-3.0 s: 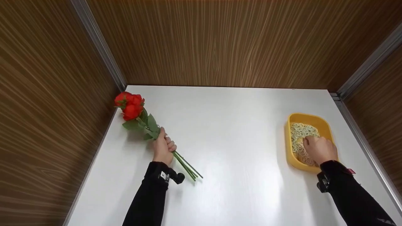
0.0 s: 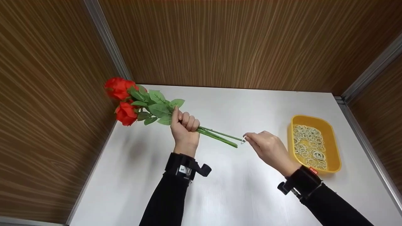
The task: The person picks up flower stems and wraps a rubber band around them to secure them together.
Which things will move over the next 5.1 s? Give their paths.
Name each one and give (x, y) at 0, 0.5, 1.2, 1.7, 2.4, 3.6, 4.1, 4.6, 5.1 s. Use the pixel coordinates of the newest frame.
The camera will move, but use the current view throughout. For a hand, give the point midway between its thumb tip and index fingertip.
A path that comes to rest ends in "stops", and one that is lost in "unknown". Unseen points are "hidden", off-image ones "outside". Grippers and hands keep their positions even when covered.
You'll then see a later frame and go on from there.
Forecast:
bunch of red roses: (168, 114) (171, 113) (175, 114) (177, 114) (181, 115) (180, 114) (179, 113) (183, 113) (185, 113)
pale rubber band: (243, 141) (234, 141) (227, 141) (225, 141) (223, 140) stops
left hand: (182, 111) (185, 113) (189, 114) (192, 114) (196, 116) (196, 115) (195, 114) (199, 116) (200, 117)
right hand: (248, 137) (241, 137) (234, 136) (229, 137) (228, 135) (228, 132) (227, 135) (224, 134) (224, 131)

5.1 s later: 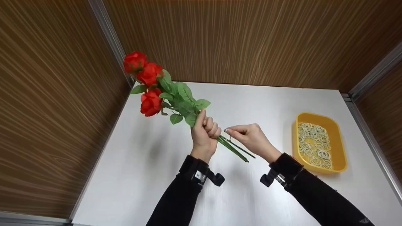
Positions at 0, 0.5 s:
right hand: (230, 130) (245, 130)

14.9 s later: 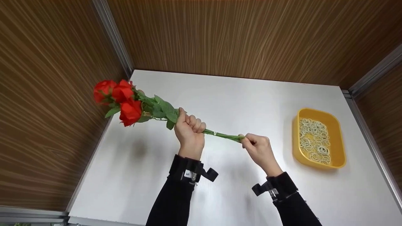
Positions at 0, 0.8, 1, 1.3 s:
bunch of red roses: (171, 115) (172, 109) (175, 107) (178, 104)
left hand: (187, 114) (188, 108) (191, 106) (193, 105)

